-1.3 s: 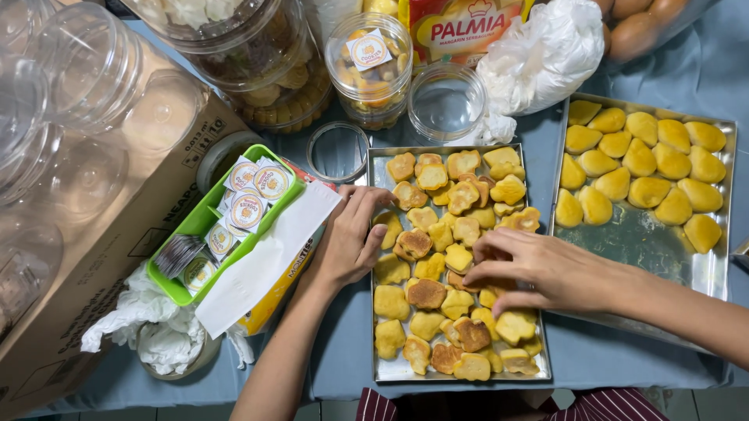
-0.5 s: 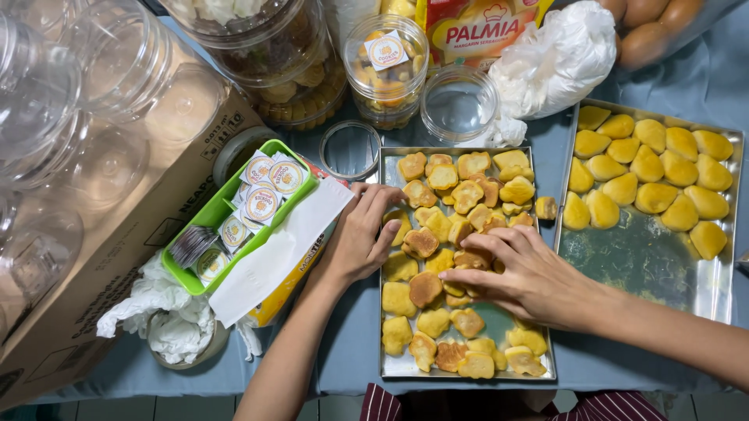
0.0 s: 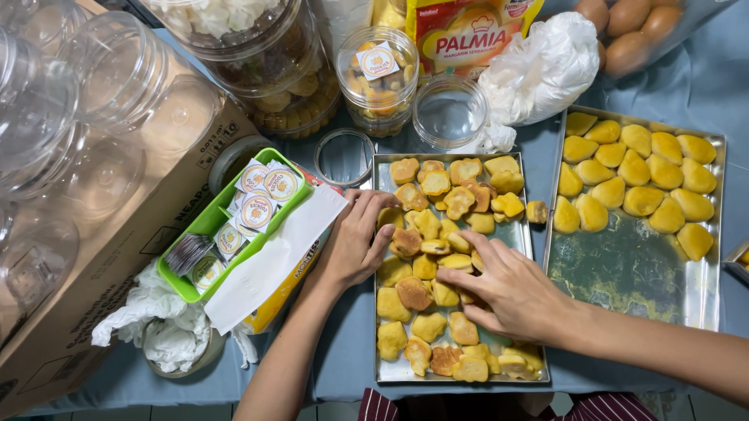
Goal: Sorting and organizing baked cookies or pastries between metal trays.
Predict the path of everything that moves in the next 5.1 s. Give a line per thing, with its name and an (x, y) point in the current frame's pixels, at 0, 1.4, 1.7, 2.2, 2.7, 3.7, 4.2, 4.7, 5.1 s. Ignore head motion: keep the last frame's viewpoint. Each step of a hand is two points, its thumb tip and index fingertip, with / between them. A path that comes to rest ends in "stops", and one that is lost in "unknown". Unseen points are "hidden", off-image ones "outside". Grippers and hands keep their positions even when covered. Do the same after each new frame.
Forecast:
small golden cookie: (536, 212) (536, 212) (536, 212) (543, 209) (578, 268) (584, 250) (584, 250) hidden hidden
handful of yellow and browned cookies: (466, 269) (598, 274) (600, 284) (618, 304) stops
handful of yellow cookies: hidden hidden hidden hidden (494, 323) (485, 311) (482, 289) (589, 270) (585, 259)
right hand: (466, 302)/(439, 271) (594, 293)/(586, 271) (615, 304)/(596, 276) (540, 218)/(540, 200) (582, 265)/(576, 259) (508, 352)/(457, 299) (493, 298)/(485, 298) (602, 294)/(569, 266) (532, 369)/(511, 329)

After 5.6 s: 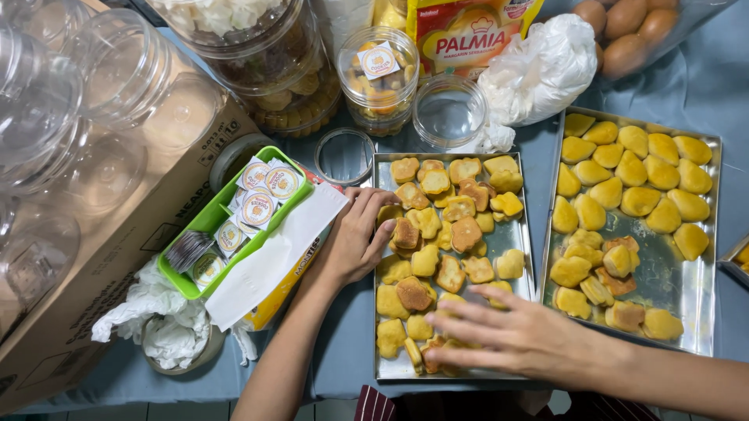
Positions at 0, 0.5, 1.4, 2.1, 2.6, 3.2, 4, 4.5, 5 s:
heap of flower-shaped cookies: (438, 269) (445, 247) (445, 239) (444, 236) (448, 222) (449, 219) (449, 224) (456, 216) (456, 216)
small bunch of yellow cookies: hidden hidden hidden (390, 294) (390, 294) (390, 294) (387, 299) (403, 296) (424, 213)
right hand: (478, 352)/(428, 345) (450, 334)/(401, 338) (435, 296)/(425, 297) (427, 306)/(400, 293) (431, 267)/(417, 260) (419, 329)/(415, 293) (403, 331)/(389, 279) (396, 329)/(384, 302) (411, 238)/(417, 233)

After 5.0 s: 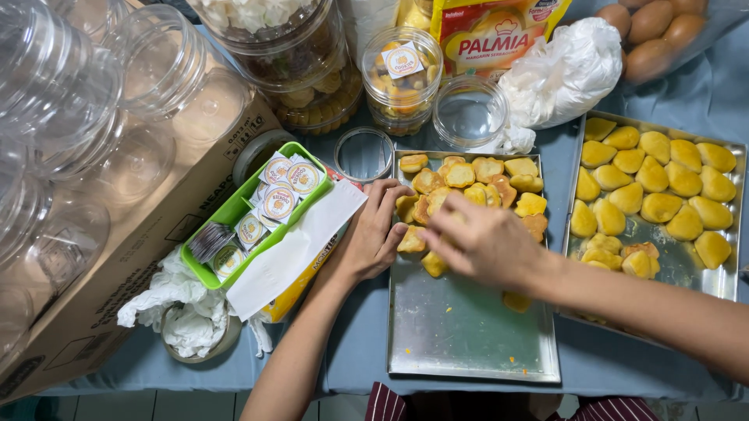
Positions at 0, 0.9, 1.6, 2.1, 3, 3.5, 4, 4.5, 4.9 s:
small bunch of yellow cookies: (442, 208) (464, 183) stops
yellow flower-shaped cookie: hidden hidden (535, 360) (534, 354) (542, 358) (542, 358) (540, 360) (545, 359) (552, 367)
yellow flower-shaped cookie: hidden hidden hidden hidden (550, 319) (506, 348) (513, 361) stops
left hand: (409, 223)/(416, 194) (413, 217)/(415, 189) (416, 215)/(417, 191) (418, 213)/(419, 190) (416, 215)/(415, 191) (442, 243)/(417, 199) (497, 374)/(503, 369) (498, 391)/(516, 371) (505, 390)/(517, 360)
right hand: (428, 233)/(435, 228) (535, 323)/(524, 312) (531, 343)/(540, 349) (540, 359)/(555, 348) (561, 327)/(541, 313) (532, 354)/(506, 332) (542, 373)/(538, 346) (547, 374)/(545, 352) (619, 291)/(631, 251)

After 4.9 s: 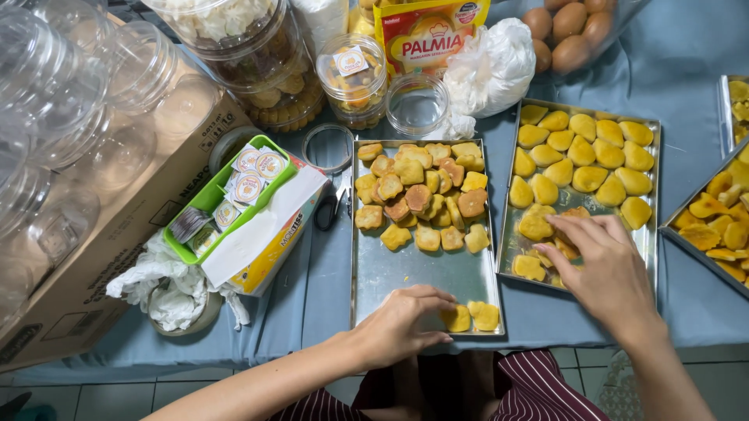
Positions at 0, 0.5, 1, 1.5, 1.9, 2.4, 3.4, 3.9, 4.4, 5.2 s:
yellow flower-shaped cookie: (485, 316) (485, 316) (469, 316) (454, 316) (482, 321) (484, 312) stops
yellow flower-shaped cookie: (456, 317) (451, 317) (431, 322) (419, 316) (454, 317) stops
yellow flower-shaped cookie: (535, 226) (525, 231) (489, 263) (456, 292) (431, 315) (436, 319) (435, 316) stops
yellow flower-shaped cookie: hidden hidden (572, 235) (572, 235) (572, 235) (572, 235) (405, 311) (412, 314) (409, 304) (405, 308)
yellow flower-shaped cookie: hidden hidden (552, 258) (552, 258) (552, 258) (552, 258) (552, 258) (552, 258) (565, 262) (374, 312)
left hand: (443, 339)/(454, 313) (442, 329)/(433, 282) (404, 322)/(405, 310) (429, 332)/(431, 319) (432, 338)/(440, 329) (439, 331)/(438, 310) (401, 312)/(404, 292) (409, 318)/(416, 307) (439, 345)/(439, 305) (358, 323)/(372, 311)
right hand: (543, 250)/(551, 215) (527, 244)/(525, 223) (419, 312)/(416, 307) (452, 328)/(449, 310) (478, 330)/(473, 304) (542, 273)/(548, 257) (420, 338)/(424, 307) (576, 269)/(580, 246) (559, 275)/(560, 253) (395, 331)/(375, 312)

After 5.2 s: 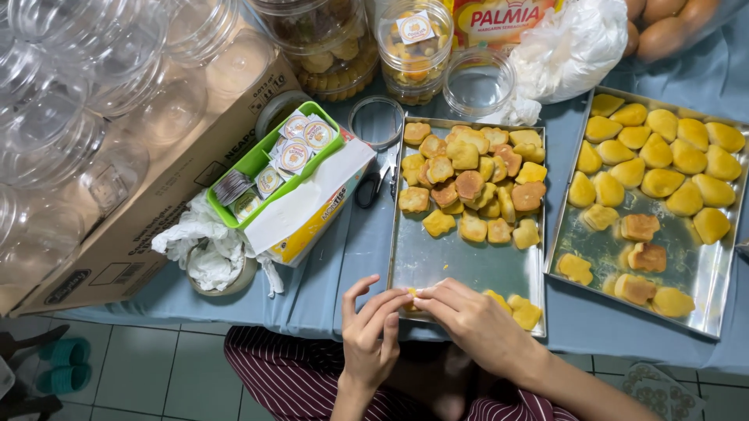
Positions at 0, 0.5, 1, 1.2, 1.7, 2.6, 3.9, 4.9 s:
heap of flower-shaped cookies: (472, 182) (472, 182) (472, 182) (472, 182) (472, 182) (472, 182) (452, 182) (471, 189)
pale yellow cookie: hidden hidden hidden hidden hidden hidden (461, 157) (517, 222)
left hand: (397, 309)/(411, 297) (415, 315)/(415, 299) (406, 312)/(403, 298) (424, 342)/(407, 292) (435, 351)/(422, 298) (417, 348)/(418, 294) (419, 342)/(412, 287) (420, 341)/(414, 288)
right hand: (433, 322)/(414, 299) (491, 313)/(485, 293) (454, 326)/(446, 306) (453, 328)/(445, 307) (548, 287)/(544, 272) (537, 229)/(535, 203) (462, 172)/(456, 123) (517, 231)/(515, 199)

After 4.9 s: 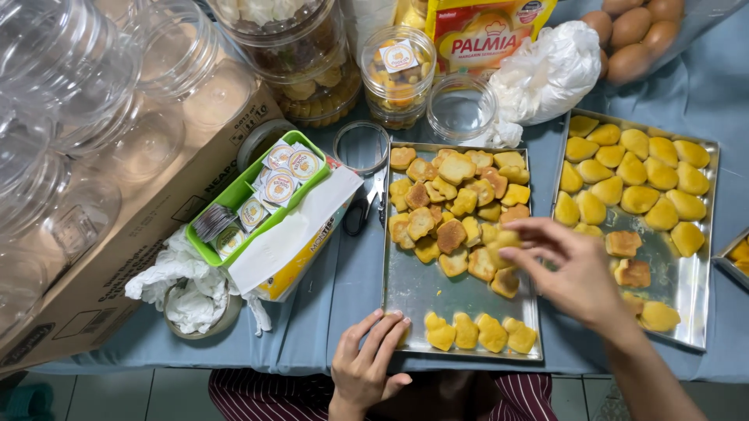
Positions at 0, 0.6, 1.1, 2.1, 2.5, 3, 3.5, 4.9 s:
yellow flower-shaped cookie: (465, 331) (465, 331) (465, 331) (440, 334) (440, 335) (464, 331) stops
yellow flower-shaped cookie: (439, 331) (439, 331) (439, 331) (411, 327) (415, 333) (439, 332) stops
yellow flower-shaped cookie: (399, 331) (400, 335) (400, 335) (396, 295) stops
yellow flower-shaped cookie: (514, 174) (519, 179) (524, 183) hidden hidden (412, 330) stops
rounded yellow cookie: (659, 316) (659, 316) (659, 316) (659, 316) (659, 316) (659, 316) (659, 316) (676, 288)
left hand: (416, 377)/(406, 318) (416, 376)/(405, 320) (417, 372)/(405, 318) (413, 375)/(406, 332) (411, 374)/(413, 341) (403, 372)/(398, 333) (402, 377)/(404, 341) (379, 375)/(388, 322)
right hand: (506, 257)/(503, 225) (500, 195)/(493, 153) (535, 202)/(525, 168) (427, 315)/(415, 306) (438, 337)/(430, 322) (607, 274)/(616, 263) (668, 288)/(677, 271) (669, 306)/(688, 276)

